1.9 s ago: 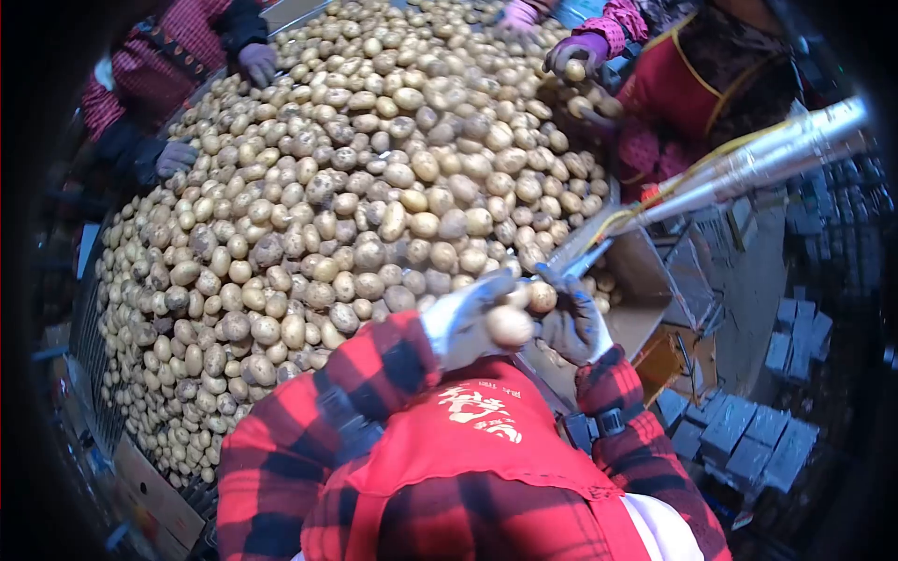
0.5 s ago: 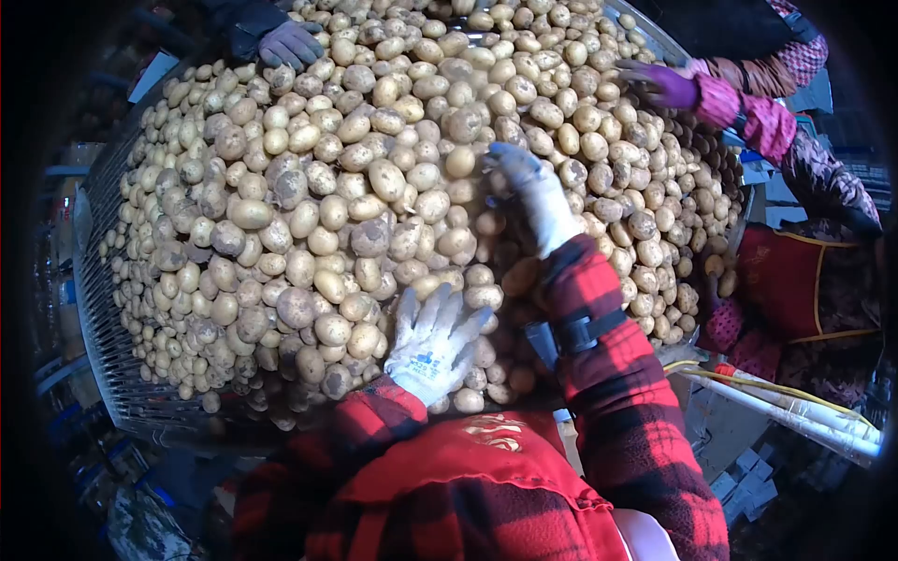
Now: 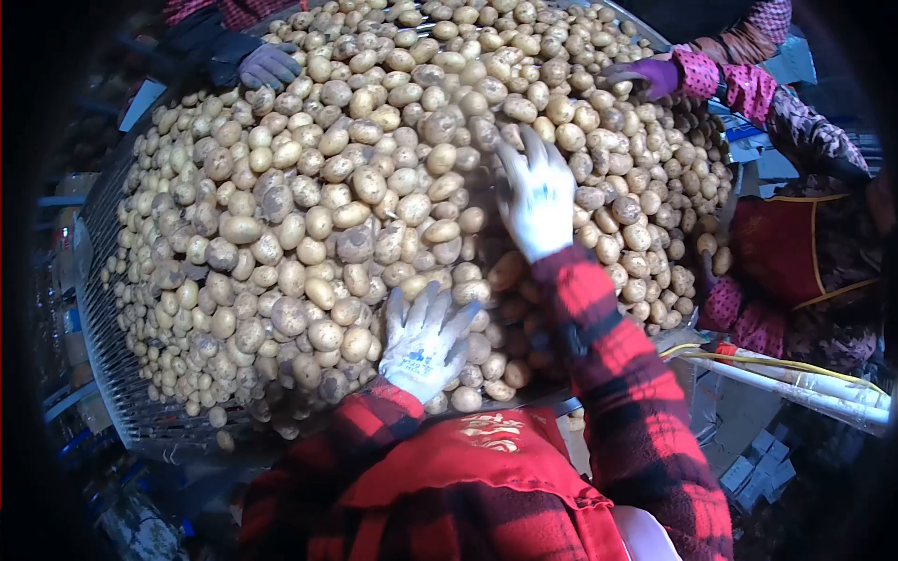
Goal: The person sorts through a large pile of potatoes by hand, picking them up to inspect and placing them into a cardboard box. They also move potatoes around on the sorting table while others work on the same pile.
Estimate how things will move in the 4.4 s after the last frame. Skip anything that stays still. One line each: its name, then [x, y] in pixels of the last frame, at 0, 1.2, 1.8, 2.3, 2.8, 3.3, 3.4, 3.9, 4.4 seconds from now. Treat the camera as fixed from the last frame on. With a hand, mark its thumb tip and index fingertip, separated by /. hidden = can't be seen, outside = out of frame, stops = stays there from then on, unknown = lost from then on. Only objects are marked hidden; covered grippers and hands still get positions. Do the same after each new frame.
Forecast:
left hand: [464, 346]/[471, 303] [470, 342]/[478, 298] [452, 290]/[464, 266] [455, 284]/[468, 264] [456, 277]/[468, 261] [424, 252]/[449, 240] [407, 231]/[445, 224] [434, 268]/[445, 241] [448, 274]/[458, 247]
right hand: [500, 180]/[501, 142] [609, 199]/[606, 170] [543, 229]/[537, 212] [510, 139]/[501, 123] [524, 228]/[522, 208] [498, 179]/[492, 160] [459, 229]/[451, 199] [403, 122]/[407, 93] [522, 138]/[522, 138]

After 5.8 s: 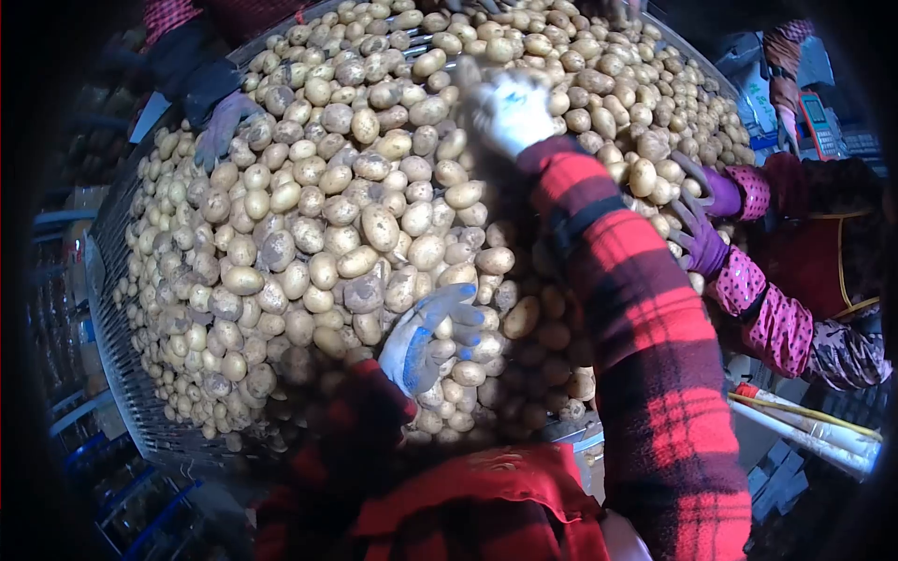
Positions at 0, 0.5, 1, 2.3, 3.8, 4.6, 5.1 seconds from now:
handful of small potatoes: [442, 331] [442, 329] [443, 330] [443, 336] [409, 374] [424, 397] [408, 405]
left hand: [454, 323]/[469, 292] [457, 334]/[473, 291] [448, 305]/[474, 294] [446, 302]/[465, 280] [367, 326]/[409, 328] [389, 350]/[427, 349] [373, 365]/[413, 355]
right hand: [480, 115]/[474, 98] [487, 132]/[468, 103] [462, 128]/[452, 110] [458, 109]/[443, 95] [551, 287]/[560, 242] [649, 435]/[663, 410] [524, 377]/[500, 347]

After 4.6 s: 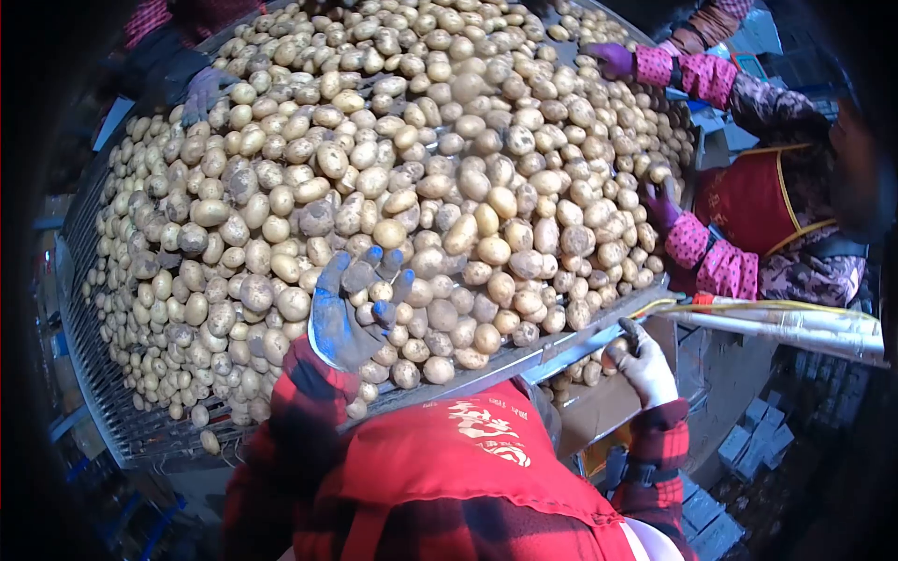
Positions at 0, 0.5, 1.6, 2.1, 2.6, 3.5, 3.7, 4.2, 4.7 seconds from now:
handful of small potatoes: [372, 300] [359, 316] [368, 313] [338, 312] [345, 318] [357, 306] [355, 310] [356, 311] [334, 304]
left hand: [338, 257]/[372, 249] [325, 278]/[361, 265] [327, 278]/[360, 269] [296, 274]/[338, 253] [310, 277]/[351, 262] [315, 283]/[354, 259] [317, 279]/[347, 260] [322, 269]/[361, 247] [295, 273]/[331, 247]
right hand: [609, 349]/[619, 326] [471, 295]/[444, 263] [380, 183]/[374, 151] [418, 188]/[394, 154] [406, 153]/[405, 147] [429, 181]/[423, 177] [384, 253]/[365, 218] [436, 183]/[436, 177] [379, 196]/[371, 177]

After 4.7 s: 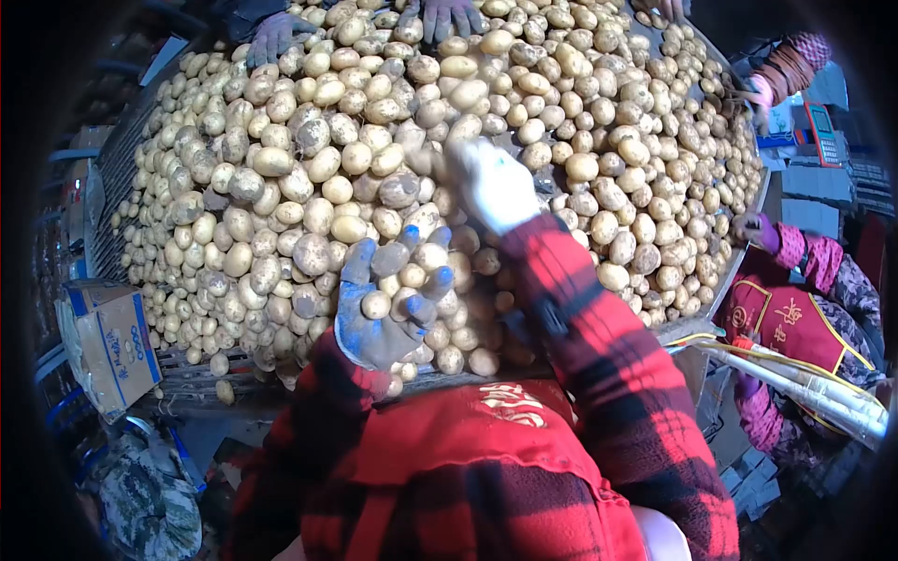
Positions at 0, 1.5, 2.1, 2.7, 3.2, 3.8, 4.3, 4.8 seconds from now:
handful of small potatoes: [404, 283] [582, 414] [610, 436] [639, 444] [628, 422] [630, 413] stops
small oval potato: hidden [601, 452] [619, 462] [688, 449] hidden hidden hidden hidden
left hand: [365, 242]/[412, 222] [586, 389]/[618, 394] [642, 415]/[633, 421] [662, 419]/[658, 431] [648, 393]/[643, 408] [642, 385]/[636, 399] stops
right hand: [461, 175]/[454, 153] [622, 453]/[604, 433] [648, 459]/[639, 437] [698, 443]/[702, 433] [660, 385]/[669, 381] [644, 320]/[648, 314] [641, 312]/[648, 307] [662, 338]/[666, 333]

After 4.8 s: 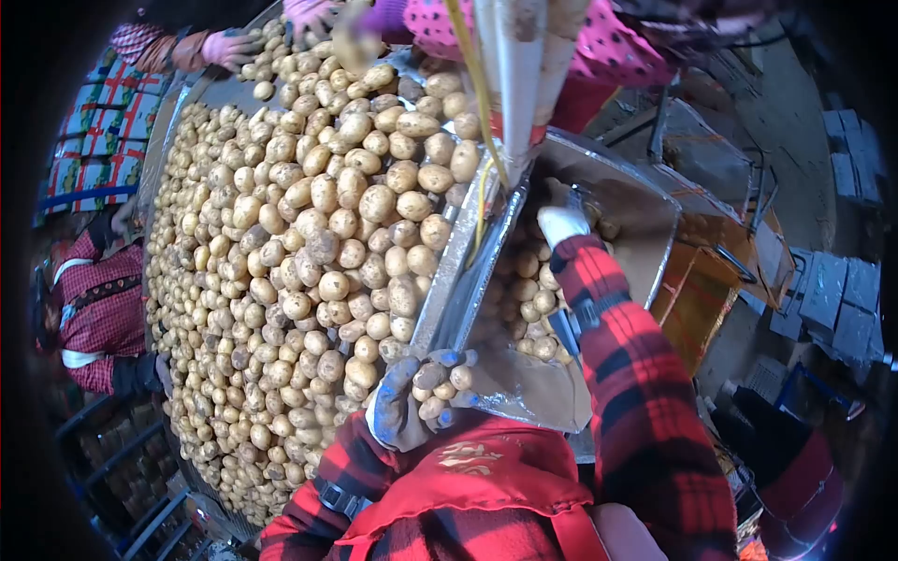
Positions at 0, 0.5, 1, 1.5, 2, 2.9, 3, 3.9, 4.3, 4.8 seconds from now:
handful of small potatoes: [439, 388] [528, 374] [689, 185] hidden hidden hidden hidden hidden hidden hidden
left hand: [403, 353]/[451, 360] [504, 328]/[545, 336] [683, 149]/[702, 168] [745, 238]/[731, 225] outside [283, 454]/[259, 436] [297, 461]/[273, 444] [293, 456]/[279, 448] [290, 455]/[270, 447] [283, 414]/[256, 388]
right hand: [543, 195]/[546, 181] [698, 202]/[723, 178] [619, 327]/[643, 292] [620, 321]/[647, 288] [618, 320]/[656, 285] [322, 377]/[278, 361] [316, 353]/[279, 340] [234, 229]/[201, 224] [205, 355]/[197, 341] [285, 332]/[257, 325]

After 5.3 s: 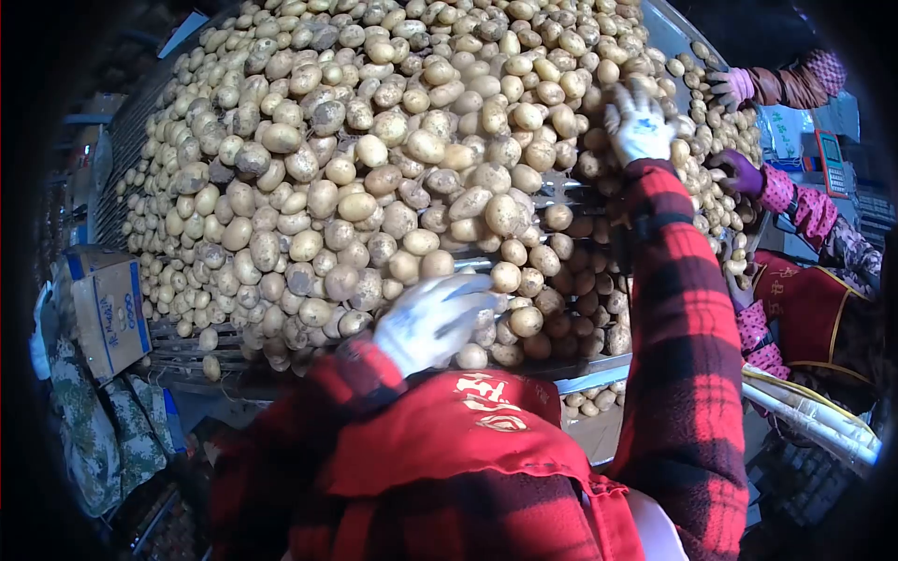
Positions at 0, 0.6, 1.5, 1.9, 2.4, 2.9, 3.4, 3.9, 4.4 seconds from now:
round yellow potato: hidden hidden hidden [399, 129] [555, 315] [533, 378] [586, 455] [619, 501] hidden
round beige potato: hidden hidden hidden hidden hidden [517, 354] [600, 426] [639, 487] hidden
left hand: [471, 326]/[493, 301] [515, 302]/[520, 249] [380, 338]/[397, 315] [389, 315]/[396, 286] [417, 235]/[421, 217] [479, 376]/[519, 318] [551, 372]/[560, 346] [535, 387]/[543, 367] [509, 392]/[521, 382]
right hand: [608, 107]/[615, 87] [543, 268]/[564, 230] [490, 107]/[502, 78] [386, 137]/[394, 109] [588, 286]/[555, 276] [551, 362]/[533, 289] [620, 431]/[610, 404] [642, 513]/[650, 485] [580, 403]/[607, 388]

